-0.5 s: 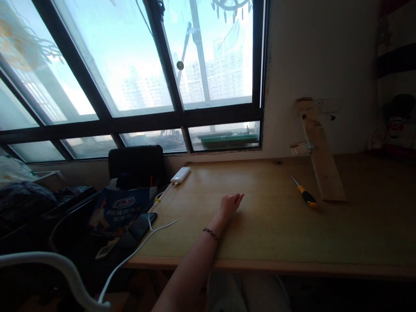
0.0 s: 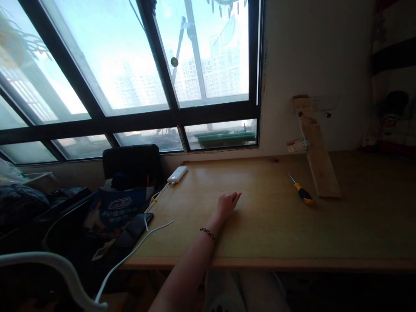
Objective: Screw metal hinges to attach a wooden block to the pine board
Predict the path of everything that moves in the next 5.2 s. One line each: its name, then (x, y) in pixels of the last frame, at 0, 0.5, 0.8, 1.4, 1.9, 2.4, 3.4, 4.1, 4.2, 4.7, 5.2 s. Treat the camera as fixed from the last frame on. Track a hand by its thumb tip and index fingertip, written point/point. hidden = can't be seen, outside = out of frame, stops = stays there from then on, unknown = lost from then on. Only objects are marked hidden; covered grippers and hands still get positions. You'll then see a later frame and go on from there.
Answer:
left hand: (240, 195)/(235, 203) (236, 193)/(238, 197) (242, 194)/(244, 184) unknown

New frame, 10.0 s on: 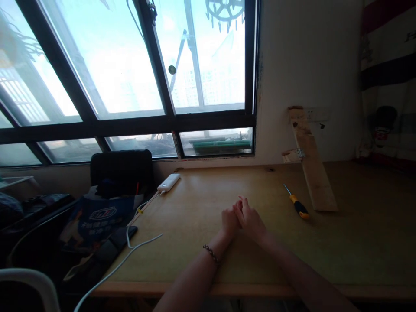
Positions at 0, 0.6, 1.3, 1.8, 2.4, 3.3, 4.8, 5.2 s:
pine board with hinged wooden block: (311, 159) (311, 159) (314, 158) (318, 156) (279, 174) (243, 192) stops
right hand: (237, 205)/(238, 198) (334, 189)/(341, 186) (327, 186)/(327, 189) (333, 186)/(326, 192) (300, 205)/(292, 212) (263, 212)/(258, 220) (264, 214)/(259, 222) (264, 215)/(262, 215)

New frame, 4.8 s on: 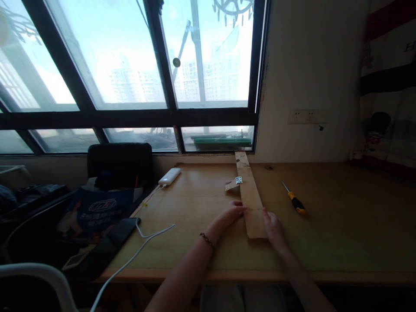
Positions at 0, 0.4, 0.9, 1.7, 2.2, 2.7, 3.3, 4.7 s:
yellow and black screwdriver: (294, 198) (294, 198) (294, 198) (291, 196) (271, 168) (251, 156) (252, 161) (253, 162)
left hand: (248, 209)/(249, 204) (244, 202)/(243, 197) unknown
right hand: (265, 209)/(260, 216) (265, 209)/(262, 210) (267, 210)/(265, 209) (290, 200)/(294, 197) (273, 170)/(269, 166) (247, 156)/(248, 157) (247, 160)/(250, 163) (249, 160)/(253, 163)

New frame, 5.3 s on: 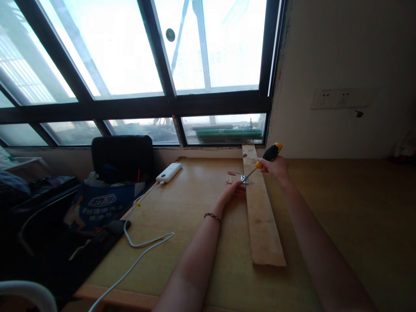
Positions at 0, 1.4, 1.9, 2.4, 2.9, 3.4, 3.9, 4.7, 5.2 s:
yellow and black screwdriver: (263, 161) (261, 160) (266, 156) (285, 195) (290, 209) (290, 206) stops
left hand: (242, 181)/(245, 185) (242, 183)/(244, 184) (242, 183)/(245, 185) (242, 183)/(245, 184) (241, 183)/(245, 183) (241, 183)/(243, 184) (235, 180)/(237, 179) (243, 184)/(244, 183) (242, 183)/(244, 182)
right hand: (257, 159)/(262, 162) (253, 163)/(259, 160) (257, 153)/(262, 154) (294, 198)/(279, 193) (299, 209)/(283, 207) (251, 189)/(255, 167) (240, 188)/(243, 173) (242, 185)/(243, 173) (242, 185)/(243, 173)

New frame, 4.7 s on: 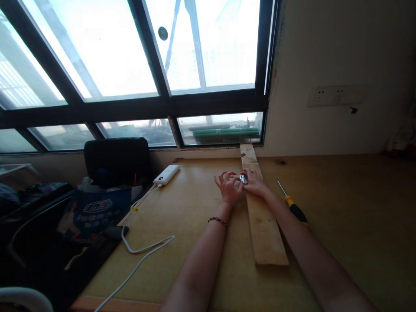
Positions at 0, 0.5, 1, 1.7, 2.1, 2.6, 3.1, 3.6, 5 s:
left hand: (242, 184)/(244, 183) (242, 183)/(243, 182) (242, 182)/(243, 182) (242, 180)/(243, 180) (242, 180)/(243, 181) (241, 182)/(244, 181) (242, 181)/(242, 181) (241, 180)/(243, 179) (231, 175)/(232, 183)

